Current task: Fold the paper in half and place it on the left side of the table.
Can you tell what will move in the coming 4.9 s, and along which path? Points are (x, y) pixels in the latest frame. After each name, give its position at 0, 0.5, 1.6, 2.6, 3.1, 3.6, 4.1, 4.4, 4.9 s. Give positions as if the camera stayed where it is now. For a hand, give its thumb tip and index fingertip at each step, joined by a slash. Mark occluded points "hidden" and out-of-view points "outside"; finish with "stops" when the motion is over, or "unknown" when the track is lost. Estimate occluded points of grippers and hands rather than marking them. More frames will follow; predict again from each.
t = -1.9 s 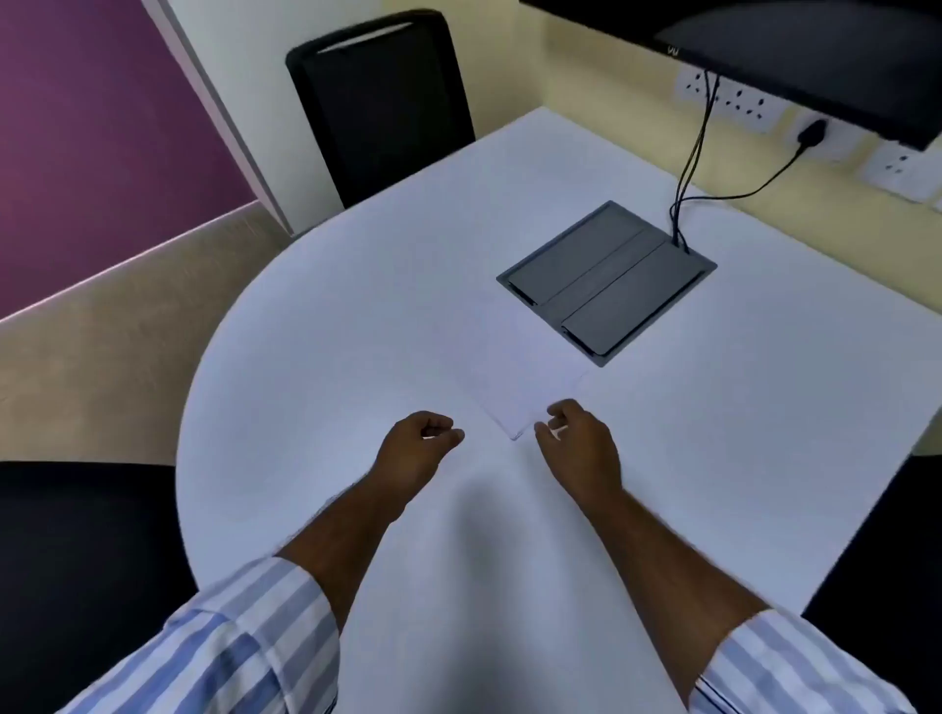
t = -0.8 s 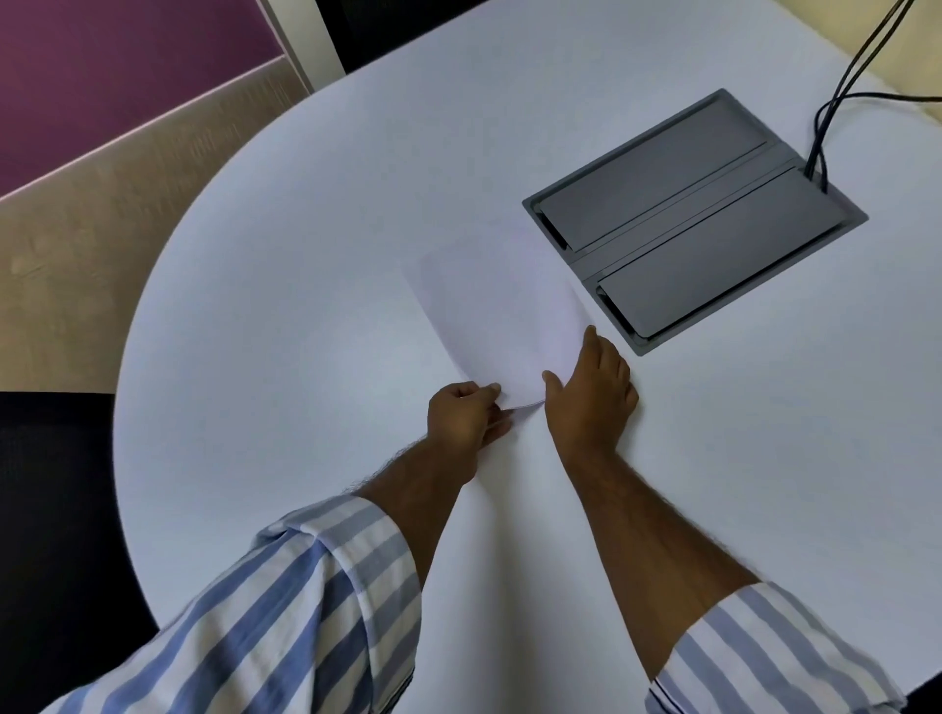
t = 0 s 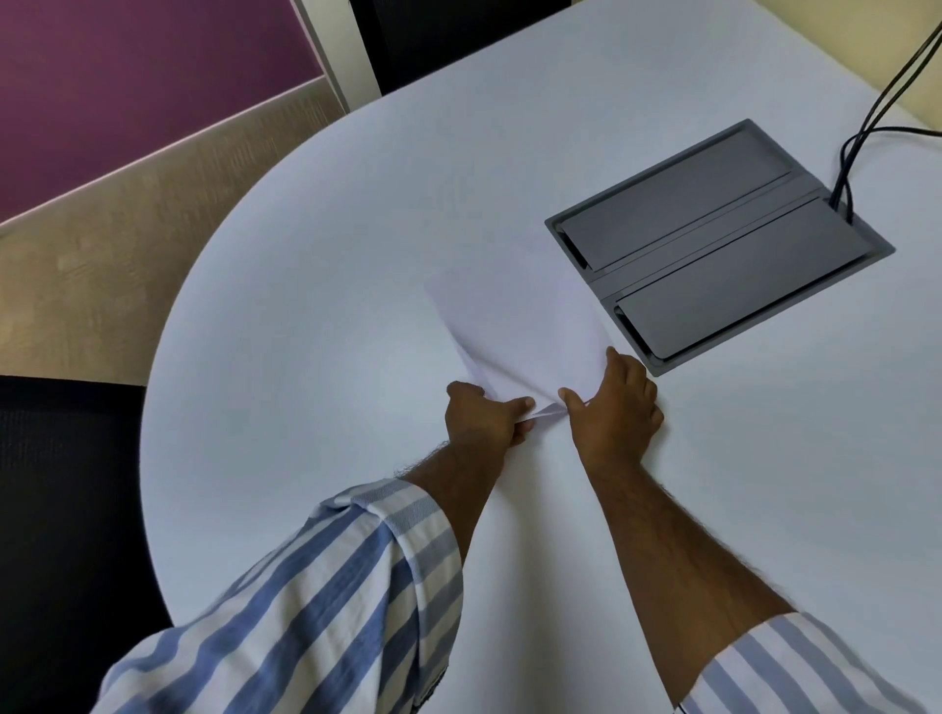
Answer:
white paper sheet: (524, 324) (524, 322) (512, 309) (379, 341) (314, 429) (303, 454) (308, 445) (324, 446) (319, 439)
left hand: (529, 402)/(490, 394) (530, 380)/(503, 393) (480, 383)/(465, 340) (260, 509)/(261, 505) (177, 506)/(180, 528) (199, 534)/(184, 510) (211, 518)/(195, 493) (222, 517)/(206, 490) (252, 538)/(233, 471)
right hand: (563, 393)/(616, 357) (564, 392)/(617, 357) (636, 356)/(559, 384) (407, 394)/(398, 379) (295, 464)/(306, 445) (284, 507)/(298, 497) (345, 511)/(351, 512) (346, 497)/(374, 447) (343, 483)/(367, 431)

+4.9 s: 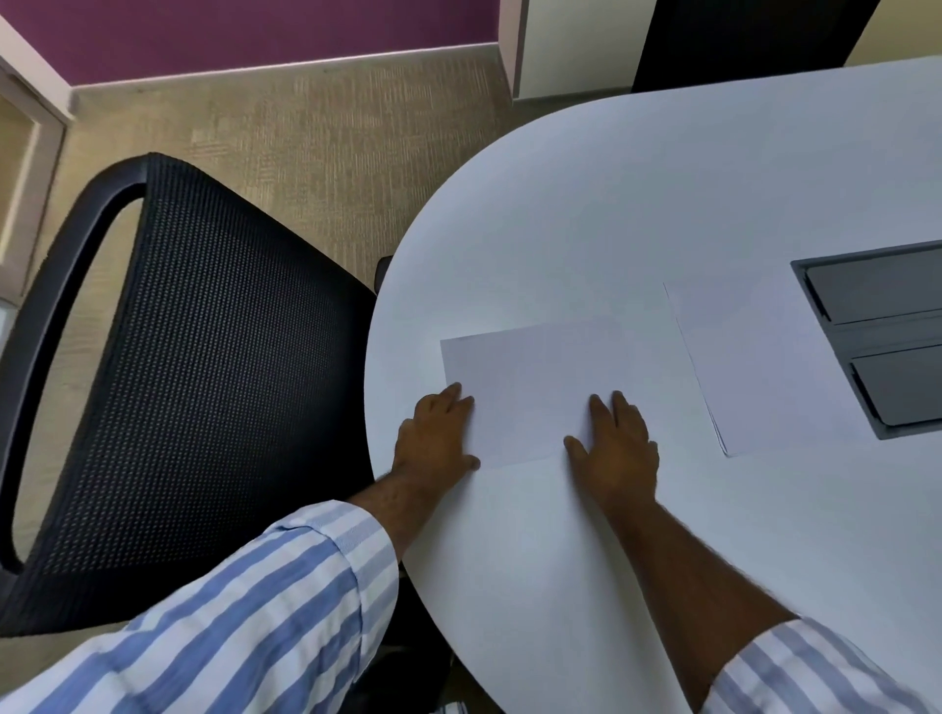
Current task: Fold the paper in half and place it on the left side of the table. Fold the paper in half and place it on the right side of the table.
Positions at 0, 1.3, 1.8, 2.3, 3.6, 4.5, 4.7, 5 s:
white paper sheet: (768, 364) (768, 364) (768, 364) (768, 364) (768, 364) (759, 352) (765, 349) (806, 340)
left hand: (476, 462)/(465, 395) (574, 495)/(555, 447) (679, 563)/(670, 528) (801, 635)/(784, 598) (746, 433)/(715, 416) (757, 427)/(759, 433) (758, 431)/(751, 415) (797, 420)/(807, 405)
right hand: (572, 440)/(600, 400) (649, 479)/(677, 429) (763, 566)/(794, 524) (897, 688)/(920, 652) (811, 430)/(854, 411) (803, 433)/(840, 412) (808, 430)/(847, 407) (890, 404)/(897, 399)

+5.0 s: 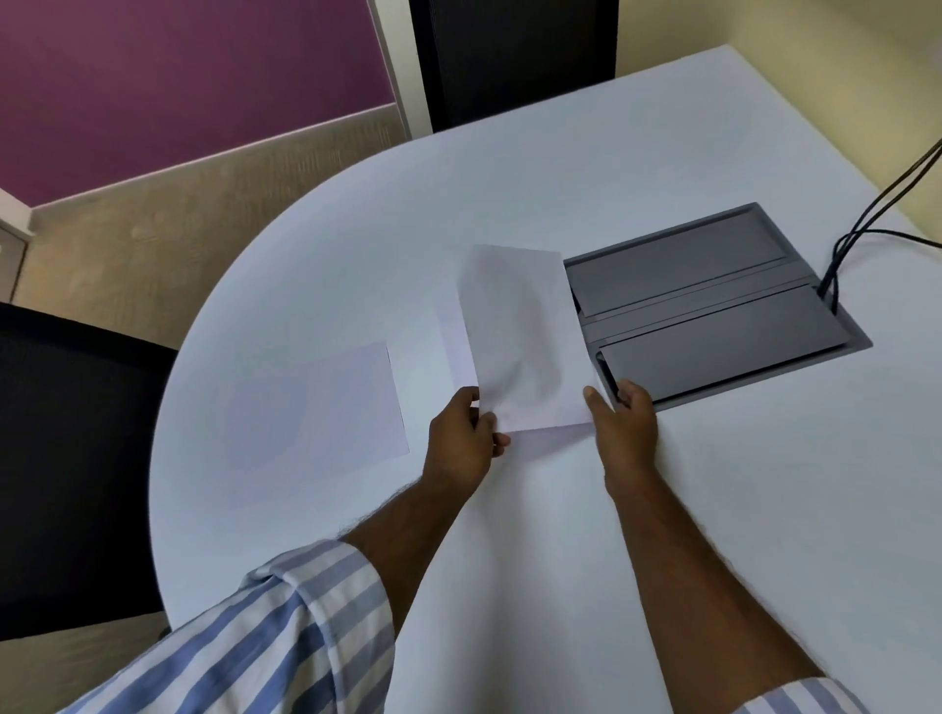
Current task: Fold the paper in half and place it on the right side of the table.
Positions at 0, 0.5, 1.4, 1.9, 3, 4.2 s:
white paper sheet: (525, 339) (553, 378) (633, 643) (835, 682) (826, 654) (906, 711)
left hand: (479, 417)/(491, 401) (475, 467)/(490, 451) (551, 648)/(564, 619) outside/(714, 683) (714, 686)/(702, 639) (741, 675)/(723, 578)
right hand: (589, 388)/(616, 381) (616, 431)/(616, 423) (810, 680)/(820, 645) outside (860, 646)/(872, 628) (829, 645)/(860, 608)

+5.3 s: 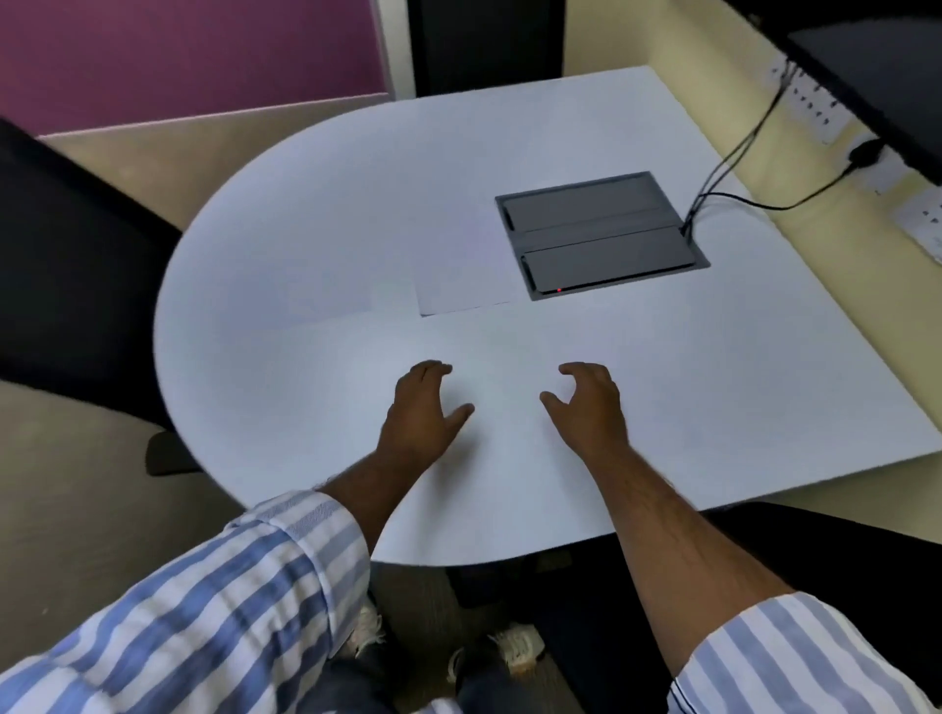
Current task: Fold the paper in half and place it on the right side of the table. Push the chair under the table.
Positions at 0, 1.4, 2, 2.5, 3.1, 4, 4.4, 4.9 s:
left hand: (461, 405)/(438, 369) outside outside outside outside (166, 5)/outside (241, 25)/(264, 22) (326, 30)/(344, 34)
right hand: (538, 396)/(555, 373) outside outside outside (50, 102)/(88, 98) (175, 61)/(206, 71) (239, 72)/(263, 87) (324, 100)/(340, 117)

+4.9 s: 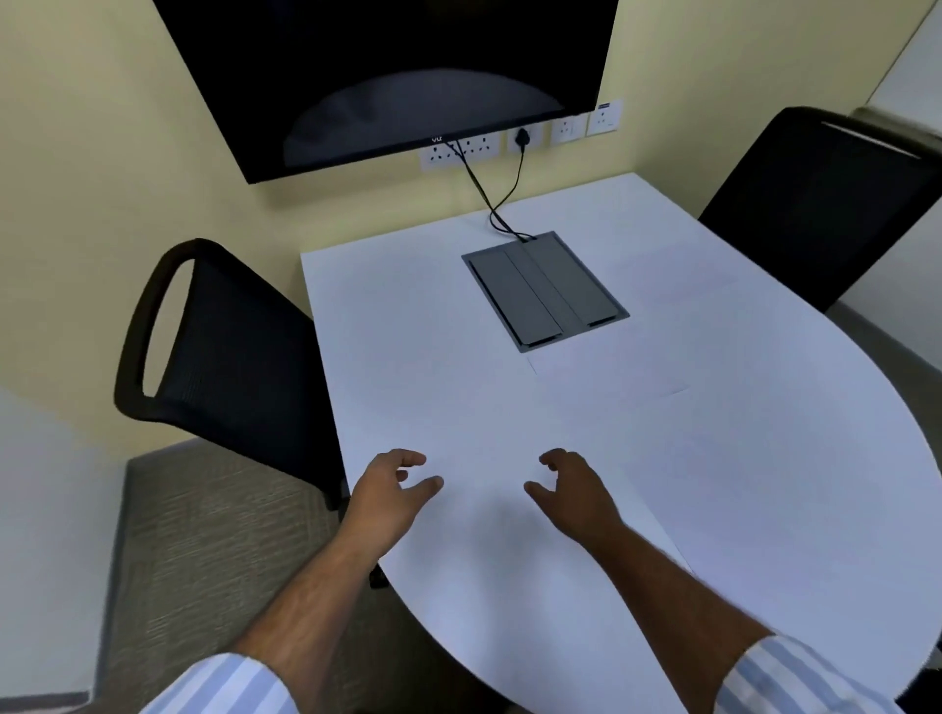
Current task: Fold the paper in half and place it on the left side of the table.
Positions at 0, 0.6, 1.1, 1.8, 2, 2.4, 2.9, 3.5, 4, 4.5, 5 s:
white paper sheet: (606, 371) (606, 371) (606, 371) (606, 371) (610, 379) (609, 378) (604, 365) (527, 315) (432, 331) (416, 362) (423, 359)
left hand: (440, 475)/(426, 458) (454, 386)/(451, 384) (513, 377)/(507, 371) (555, 383)/(533, 351) (560, 386)/(544, 353) (578, 375)/(550, 339) (581, 357)/(583, 331) (464, 325)/(466, 297) (374, 339)/(367, 327) (364, 383)/(354, 355) (368, 389)/(366, 348)
right hand: (527, 486)/(542, 463) (508, 411)/(535, 401) (565, 395)/(588, 388) (582, 406)/(631, 400) (583, 404)/(634, 399) (586, 406)/(632, 400) (624, 393)/(604, 403) (558, 329)/(562, 324) (456, 337)/(460, 339) (440, 363)/(445, 368) (446, 364)/(475, 359)

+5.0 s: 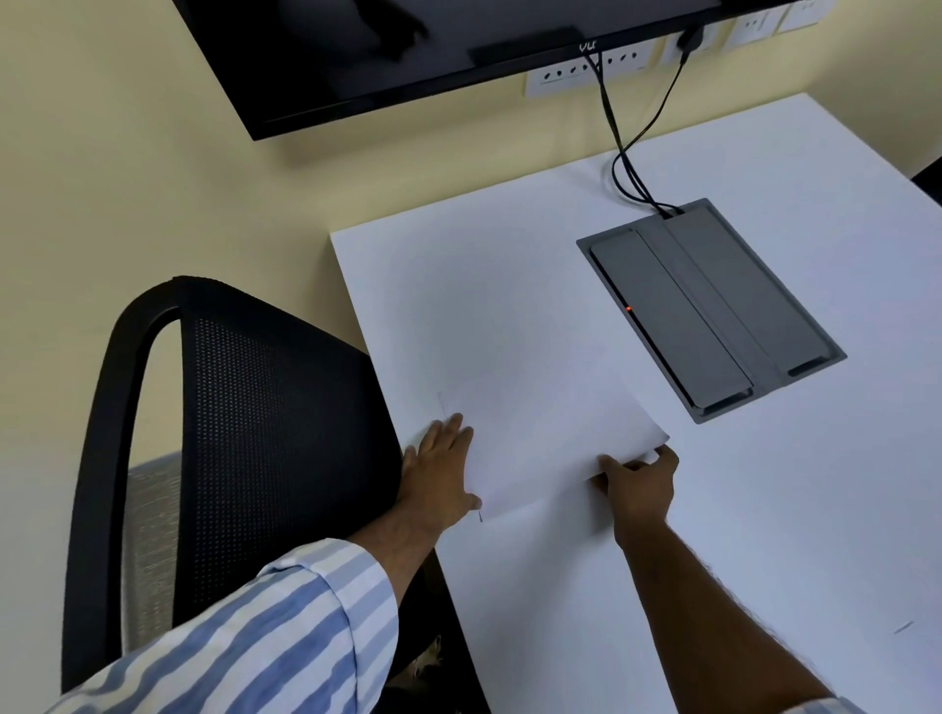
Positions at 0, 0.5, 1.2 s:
right hand: (602, 458)/(644, 448) (596, 454)/(652, 421) (566, 464)/(600, 433)

